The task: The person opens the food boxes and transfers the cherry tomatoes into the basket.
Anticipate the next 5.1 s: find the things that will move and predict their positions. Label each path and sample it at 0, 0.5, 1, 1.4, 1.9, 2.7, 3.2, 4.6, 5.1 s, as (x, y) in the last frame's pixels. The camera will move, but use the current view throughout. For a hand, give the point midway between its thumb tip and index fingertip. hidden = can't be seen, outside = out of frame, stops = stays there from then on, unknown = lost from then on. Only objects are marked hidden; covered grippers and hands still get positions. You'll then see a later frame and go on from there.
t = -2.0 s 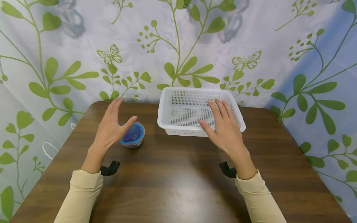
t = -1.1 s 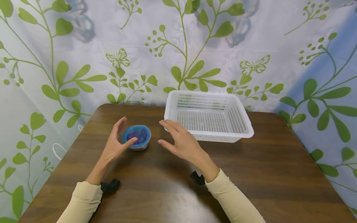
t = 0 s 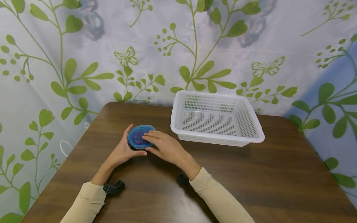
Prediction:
blue plastic lid: (142, 136) (142, 136) (142, 136) (143, 135) (142, 132) (143, 132) (144, 135) (150, 173) (151, 178)

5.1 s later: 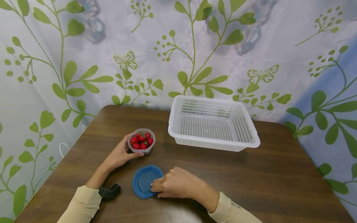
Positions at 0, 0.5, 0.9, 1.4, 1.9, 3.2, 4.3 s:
right hand: (157, 196) (151, 190) (151, 169) (146, 153) (141, 146) (136, 146) (155, 129)

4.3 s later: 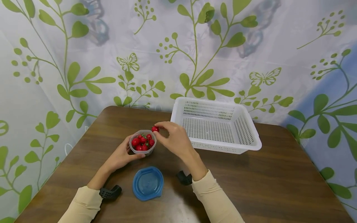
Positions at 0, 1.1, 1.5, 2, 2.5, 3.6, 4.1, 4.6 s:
small red cherry tomato: (155, 129) (197, 118) (197, 123) (189, 126) stops
right hand: (157, 130) (198, 119) (199, 124) (199, 123) (193, 120) (157, 130) (148, 138) (146, 139)

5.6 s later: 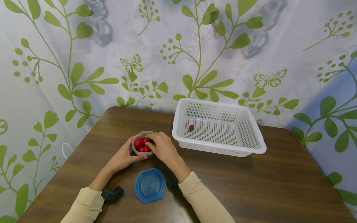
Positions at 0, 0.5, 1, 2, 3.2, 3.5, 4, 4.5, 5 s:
red cherry tomato: hidden (144, 140) (144, 139) (154, 128) (193, 115) (202, 116) (207, 119) (195, 132) (195, 132)
right hand: (147, 141) (148, 141) (148, 140) (157, 129) (198, 115) (206, 116) (212, 119) (211, 119) (202, 119)

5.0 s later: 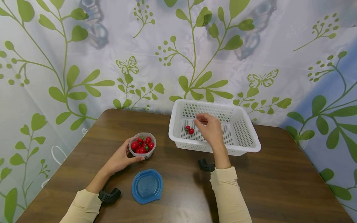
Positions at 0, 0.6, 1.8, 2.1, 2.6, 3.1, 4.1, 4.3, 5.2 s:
large red cherry tomato: hidden hidden hidden hidden (134, 146) (134, 145) (135, 146) (135, 146) (139, 135)
right hand: (198, 119) (182, 120) (148, 133) (143, 138) (138, 143) (137, 145) (137, 147) (137, 147) (141, 137)

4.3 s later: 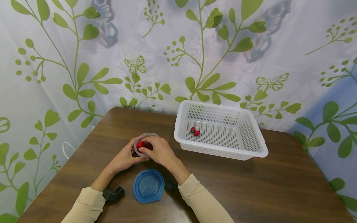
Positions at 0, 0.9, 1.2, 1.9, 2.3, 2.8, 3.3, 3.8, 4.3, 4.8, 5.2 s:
large red cherry tomato: (141, 145) (145, 135) (151, 130) (172, 118) (187, 113) (203, 111) (211, 115) (211, 120) (203, 131) stops
right hand: (142, 146) (147, 136) (153, 132) (175, 119) (190, 113) (205, 112) (214, 116) (214, 121) (214, 120) (207, 119) (196, 119)

